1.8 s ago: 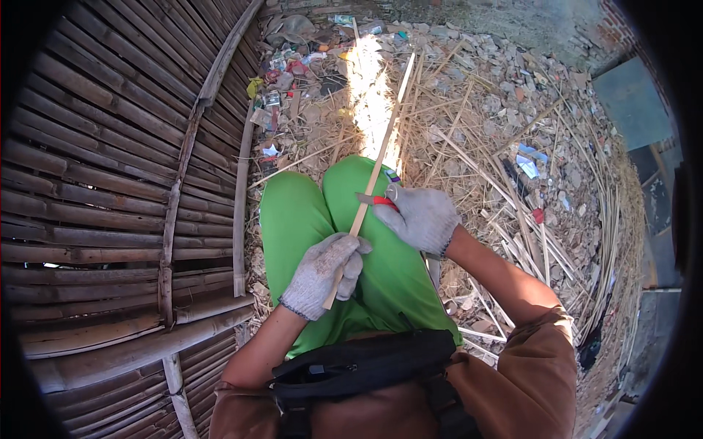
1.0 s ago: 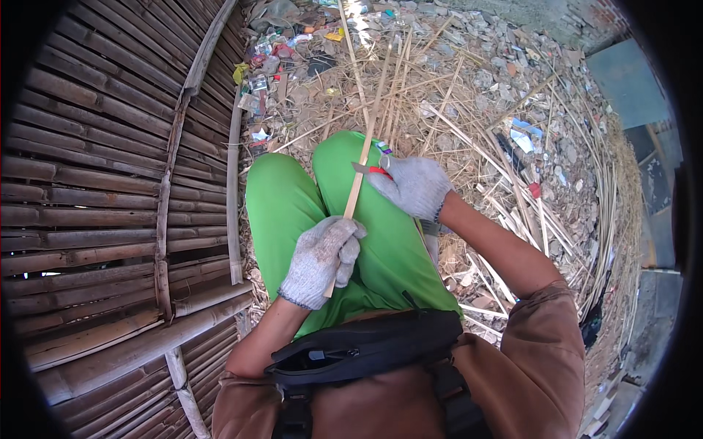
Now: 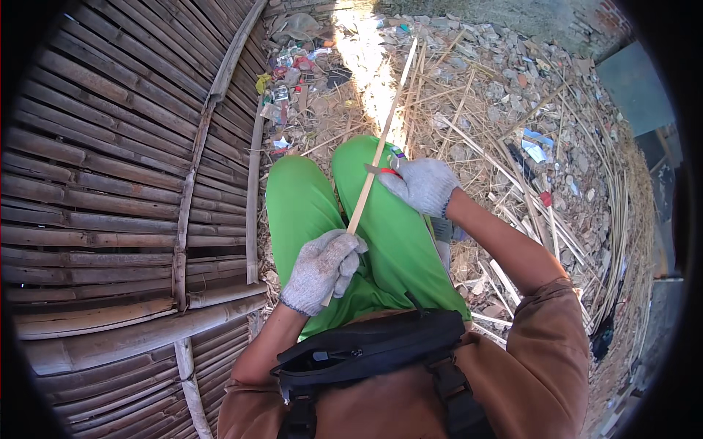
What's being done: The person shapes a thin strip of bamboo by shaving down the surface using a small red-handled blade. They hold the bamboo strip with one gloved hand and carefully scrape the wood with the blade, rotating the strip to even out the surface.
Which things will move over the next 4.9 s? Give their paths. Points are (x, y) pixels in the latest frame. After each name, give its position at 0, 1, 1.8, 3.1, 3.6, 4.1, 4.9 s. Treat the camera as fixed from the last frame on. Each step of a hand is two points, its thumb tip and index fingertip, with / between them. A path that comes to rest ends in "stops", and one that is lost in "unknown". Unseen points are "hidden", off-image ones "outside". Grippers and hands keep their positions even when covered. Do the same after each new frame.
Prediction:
thin bamboo strip: (373, 169) (376, 162) (365, 185) (386, 143) (378, 161) (362, 196) (370, 165)
small red-handled knife: (387, 171) (387, 169) (389, 165) (386, 175) (386, 173) (385, 171) (395, 157)
left hand: (351, 237)/(361, 251) (356, 223)/(366, 237) (333, 265)/(343, 278) (363, 189)/(378, 197) (344, 219)/(360, 225) (307, 277)/(325, 287) (335, 250)/(347, 261)
right hand: (381, 178)/(404, 181) (382, 178)/(406, 179) (383, 172)/(405, 176) (381, 184)/(403, 187) (379, 182)/(403, 187) (378, 178)/(404, 189) (395, 156)/(411, 165)

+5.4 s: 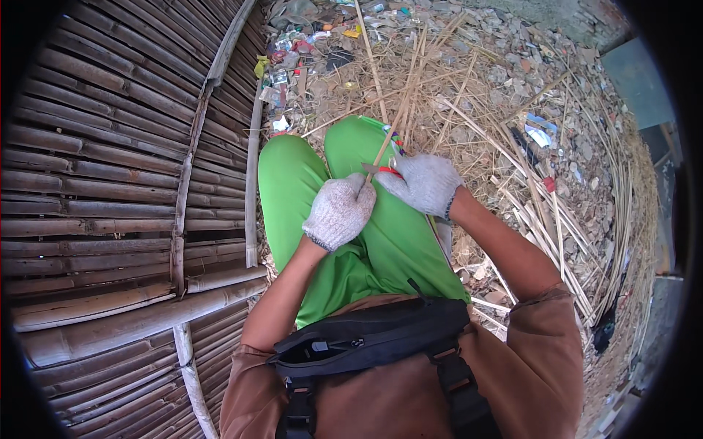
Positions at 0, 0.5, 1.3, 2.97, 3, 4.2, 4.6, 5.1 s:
thin bamboo strip: (393, 127) (389, 138) (352, 200) (358, 182) (358, 181) (366, 184) (354, 165) (381, 148)
small red-handled knife: (386, 170) (385, 171) (424, 134) (385, 156) (385, 155) (389, 159) (446, 115) (417, 100)
left hand: (370, 186)/(361, 192) (360, 207)/(349, 210) (284, 309)/(281, 305) (311, 278)/(322, 291) (310, 278)/(322, 292) (314, 258)/(329, 271) (295, 278)/(309, 292) (313, 269)/(321, 278)
right hand: (381, 181)/(406, 180) (380, 182)/(403, 181) (416, 141)/(434, 151) (381, 164)/(399, 166) (380, 164)/(401, 167) (381, 168)/(403, 168) (434, 124)/(448, 138) (395, 108)/(391, 116)

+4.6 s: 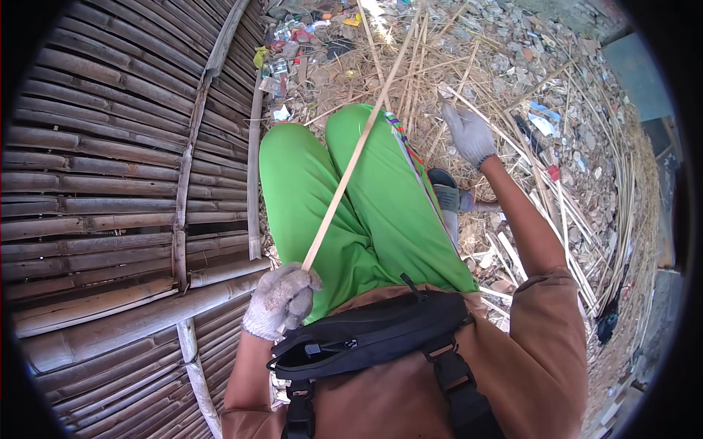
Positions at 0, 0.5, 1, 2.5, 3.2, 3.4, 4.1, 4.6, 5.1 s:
thin bamboo strip: (358, 151) (385, 134) (380, 136) (374, 120) (370, 145) (363, 159) (381, 128) (368, 161) (357, 179)
small red-handled knife: (448, 101) (420, 86) (394, 99) (383, 153) (380, 152) (383, 148) (382, 161) (383, 157) (384, 152)
left hand: (300, 270)/(314, 284) (318, 260)/(326, 269) (361, 195)/(369, 209) (362, 166)/(374, 176) (338, 199)/(354, 209) (319, 229)/(336, 241) (369, 187)/(374, 201) (339, 235)/(344, 248) (316, 271)/(321, 283)
right hand: (437, 110)/(451, 125) (398, 94)/(393, 102) (372, 110)/(386, 121) (380, 161)/(402, 160) (379, 162)/(401, 162) (380, 158)/(402, 159) (378, 171)/(405, 174) (381, 166)/(404, 169) (378, 161)/(403, 168)

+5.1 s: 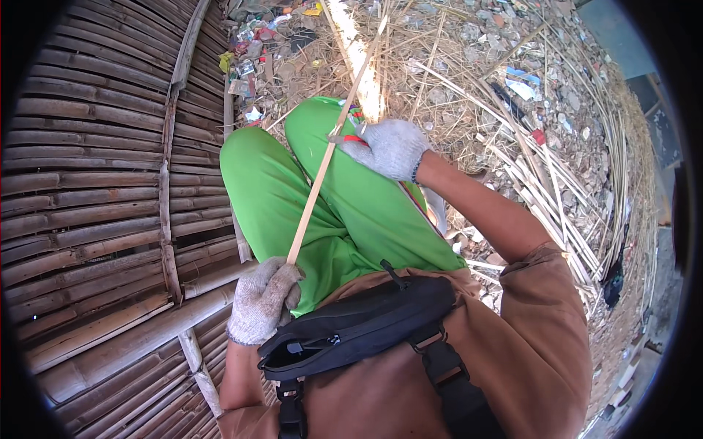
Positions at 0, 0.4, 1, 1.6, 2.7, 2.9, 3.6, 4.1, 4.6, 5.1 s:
thin bamboo strip: (323, 170) (327, 147) (333, 139) (342, 120) (304, 109) (311, 109) (276, 106) (301, 72) (260, 141) (291, 174)
small red-handled knife: (351, 138) (346, 105) (358, 78) (371, 63) (340, 119) (348, 83) (324, 130) (394, 137) (464, 107) (466, 39)
left hand: (293, 269)/(301, 280) (314, 228)/(323, 236) (323, 200)/(331, 203) (327, 168)/(343, 180) (303, 142)/(320, 148) (309, 144)/(324, 149) (278, 105)/(290, 105) (254, 77)/(238, 42) (315, 140)/(314, 121) (306, 162)/(310, 158)
right hand: (346, 149)/(375, 152) (317, 121)/(336, 125) (333, 88)/(340, 101) (351, 72)/(350, 86) (320, 126)/(343, 127) (324, 88)/(344, 97) (301, 140)/(318, 161) (373, 150)/(381, 153) (451, 126)/(454, 116) (436, 37)/(448, 14)

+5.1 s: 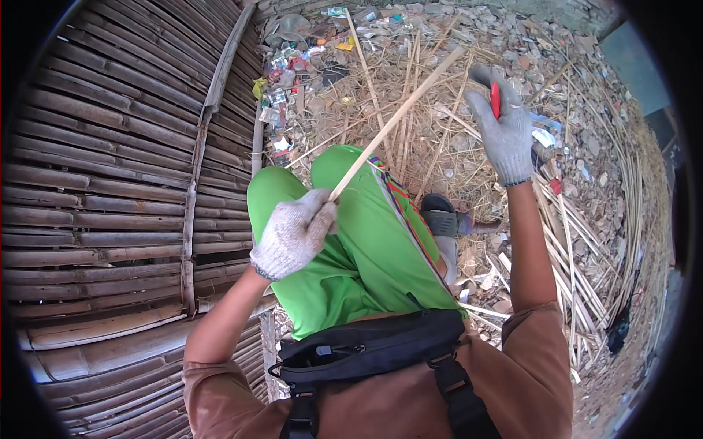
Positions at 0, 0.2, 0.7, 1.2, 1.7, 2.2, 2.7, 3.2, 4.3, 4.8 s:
thin bamboo strip: (316, 217) (315, 233) (333, 244) (335, 247) (327, 259) (325, 261) (330, 251) (309, 295) (287, 300) (309, 274)
small red-handled knife: (495, 99) (449, 133) (373, 181) (375, 176) (375, 174) (375, 174) (373, 175) (375, 173) (414, 137) (373, 183)
left hand: (332, 208)/(336, 204) (318, 237)/(327, 241) (335, 227)/(349, 232) (338, 225)/(353, 235) (327, 243)/(343, 253) (325, 244)/(339, 255) (329, 235)/(343, 244) (307, 276)/(323, 290) (293, 292)/(302, 302) (327, 256)/(320, 256)
right hand: (467, 96)/(481, 71) (431, 135)/(445, 129) (373, 190)/(388, 179) (371, 185)/(393, 181) (370, 182)/(394, 181) (370, 184)/(397, 185) (368, 185)/(387, 179) (367, 182)/(398, 185) (402, 136)/(418, 146) (363, 189)/(395, 192)

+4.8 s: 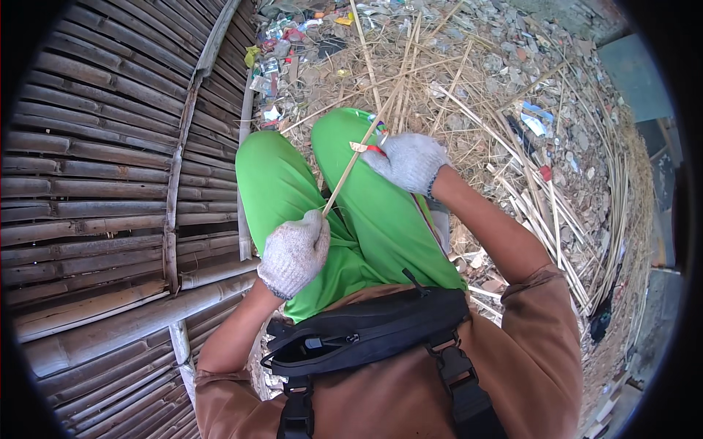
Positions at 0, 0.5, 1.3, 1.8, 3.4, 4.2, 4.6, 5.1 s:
thin bamboo strip: (305, 244) (288, 276) (259, 320) (297, 276) (307, 284) (298, 302) (311, 271) (295, 304)
small red-handled knife: (372, 149) (371, 147) (416, 109) (381, 135) (372, 147) (379, 145) (375, 152) (374, 148)
left hand: (326, 224)/(317, 224) (307, 260)/(297, 262) (267, 308)/(259, 306) (307, 256)/(315, 269) (317, 262)/(327, 274) (309, 283)/(319, 291) (324, 252)/(332, 264) (301, 289)/(314, 299)
right hand: (364, 154)/(393, 160) (365, 152)/(392, 161) (405, 111)/(423, 125) (375, 141)/(392, 150) (370, 148)/(387, 152) (368, 153)/(398, 160) (367, 159)/(394, 164) (364, 153)/(394, 162)

